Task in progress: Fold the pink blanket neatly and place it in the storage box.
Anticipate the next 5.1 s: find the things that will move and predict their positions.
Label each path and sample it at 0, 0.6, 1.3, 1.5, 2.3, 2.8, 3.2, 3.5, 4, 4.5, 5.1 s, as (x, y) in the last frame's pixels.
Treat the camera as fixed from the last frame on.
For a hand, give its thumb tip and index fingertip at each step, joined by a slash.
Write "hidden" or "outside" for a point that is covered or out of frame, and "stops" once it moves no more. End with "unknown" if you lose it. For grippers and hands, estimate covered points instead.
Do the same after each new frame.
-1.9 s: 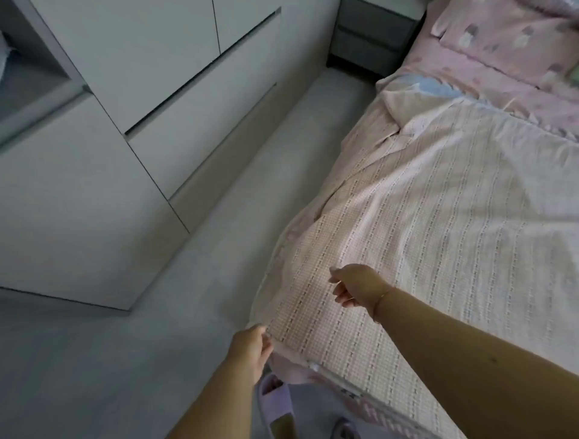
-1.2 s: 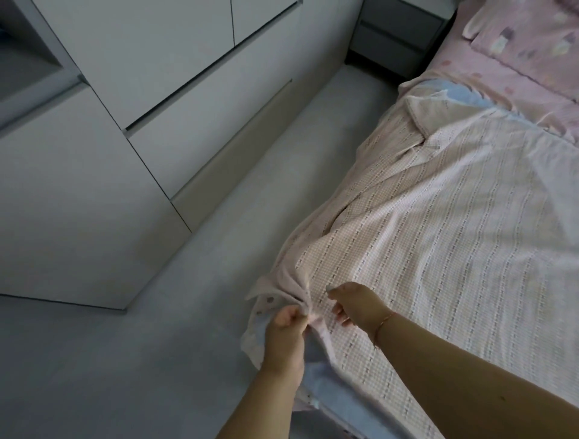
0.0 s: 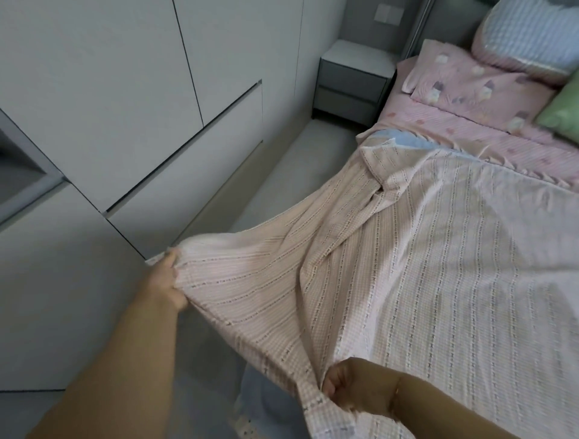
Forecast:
pink striped blanket: (425, 272) (443, 255) (538, 256) outside outside outside outside outside outside hidden outside
left hand: (176, 242)/(197, 248) (186, 182)/(225, 184) (298, 306)/(293, 331) (351, 328)/(362, 415) outside unknown
right hand: (340, 401)/(329, 403) (330, 248)/(329, 263) (340, 213)/(347, 216) (383, 213)/(390, 204) outside/(566, 253) outside outside outside outside unknown

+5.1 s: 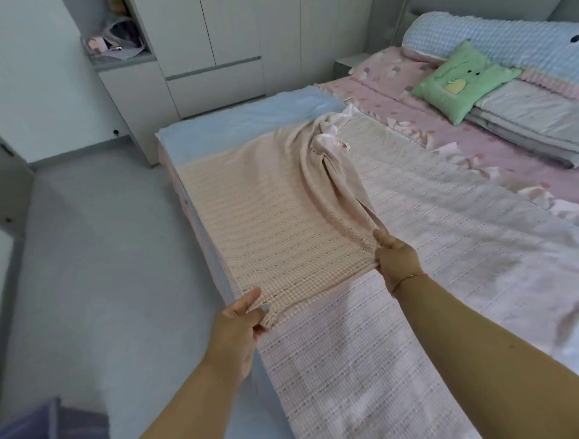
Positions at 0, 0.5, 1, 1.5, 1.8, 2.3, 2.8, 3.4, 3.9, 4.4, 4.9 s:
pink striped blanket: (362, 244) (415, 291) (474, 374) (432, 343) (429, 342) (424, 318) (441, 288) (431, 262) (400, 235) (416, 225) (432, 219)
left hand: (268, 310)/(262, 291) (306, 403)/(292, 365) outside outside outside outside (458, 393)/(438, 375) (441, 297)/(416, 295) (415, 270)/(383, 274) (439, 261)/(430, 255) (475, 255)/(465, 259)
right hand: (379, 257)/(374, 235) (449, 305)/(435, 266) outside/(533, 395) outside/(490, 438) outside outside/(481, 435) (518, 363)/(499, 342) (505, 286)/(503, 291) (485, 278)/(491, 281) (471, 260)/(479, 261) (472, 241)/(479, 241)

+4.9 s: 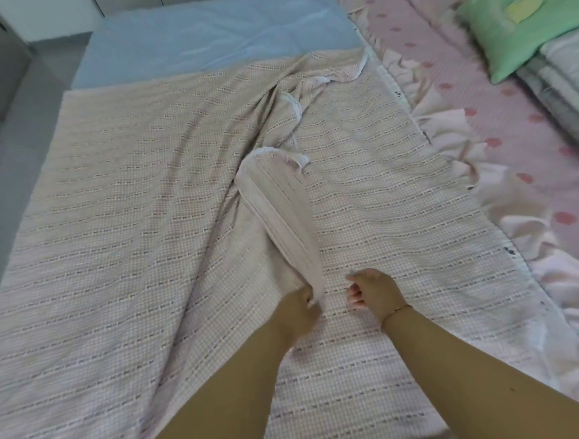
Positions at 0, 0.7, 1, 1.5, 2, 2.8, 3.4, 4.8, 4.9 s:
pink striped blanket: (258, 231) (279, 234) (286, 226) (297, 217) (304, 215) (303, 223) (306, 232) (264, 242) (264, 242)
left hand: (323, 301)/(319, 299) (374, 284)/(366, 275) (445, 332)/(457, 294) (470, 321)/(480, 305) (476, 304)/(483, 301) (462, 321)/(463, 333) (555, 419)/(549, 430) (364, 365)/(344, 331) (349, 365)/(325, 332)
right hand: (347, 277)/(350, 283) (393, 268)/(386, 279) (487, 255)/(459, 262) (505, 249)/(483, 257) (514, 243)/(506, 261) (513, 255)/(522, 254) outside (456, 348)/(463, 322) (453, 342)/(462, 315)

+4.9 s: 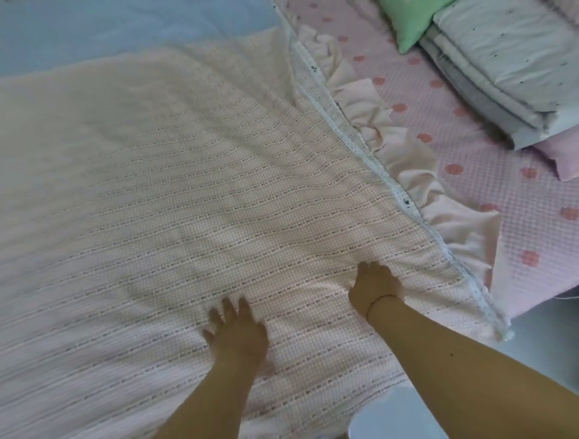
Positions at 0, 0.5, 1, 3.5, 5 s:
pink striped blanket: (208, 222) (208, 222) (208, 222) (115, 275) (35, 157)
left hand: (260, 317)/(241, 292) (141, 388)/(106, 382) outside outside outside
right hand: (352, 284)/(362, 260) (237, 317)/(244, 303) (69, 416)/(88, 402) outside outside

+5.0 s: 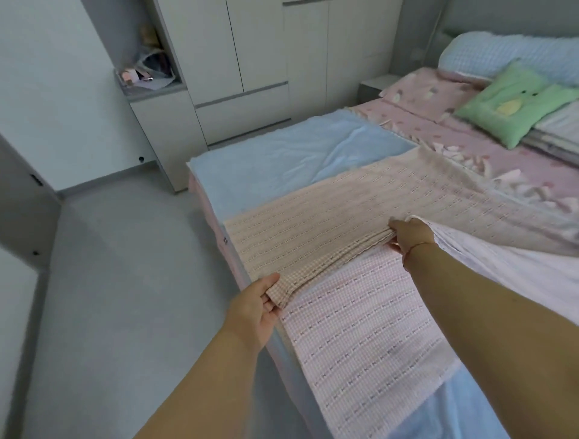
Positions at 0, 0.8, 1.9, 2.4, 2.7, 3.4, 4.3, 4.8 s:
pink striped blanket: (398, 262) (343, 191) (342, 207) (352, 213) (367, 215) (379, 190) (398, 197) (410, 201)
left hand: (281, 281)/(282, 279) (229, 203)/(235, 203) (224, 216)/(221, 222) (307, 203)/(306, 202) (338, 213)/(339, 220) (346, 178)/(353, 184) (387, 179)/(389, 187) (416, 170)/(417, 182)
right hand: (387, 221)/(392, 229) (305, 176)/(307, 181) (288, 208)/(292, 210) (343, 224)/(338, 225) (386, 232)/(384, 241) (410, 152)/(415, 160) (394, 189)/(397, 203) (396, 185)/(402, 198)

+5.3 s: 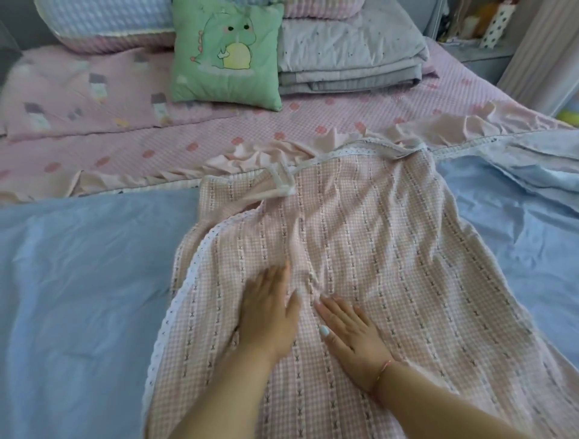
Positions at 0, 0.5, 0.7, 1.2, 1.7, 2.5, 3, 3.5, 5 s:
left hand: (296, 284)/(284, 257) (291, 257)/(294, 226) (245, 213)/(222, 195) (303, 261)/(295, 234) (218, 216)/(199, 208) (296, 277)/(292, 254) (293, 267)/(279, 242) (302, 391)/(272, 353) unknown
right hand: (327, 331)/(314, 294) (315, 319)/(315, 291) (312, 320)/(313, 291) (310, 290)/(313, 261) (313, 271)/(320, 242) (312, 268)/(319, 247) (321, 294)/(326, 261) (411, 414)/(411, 356) unknown

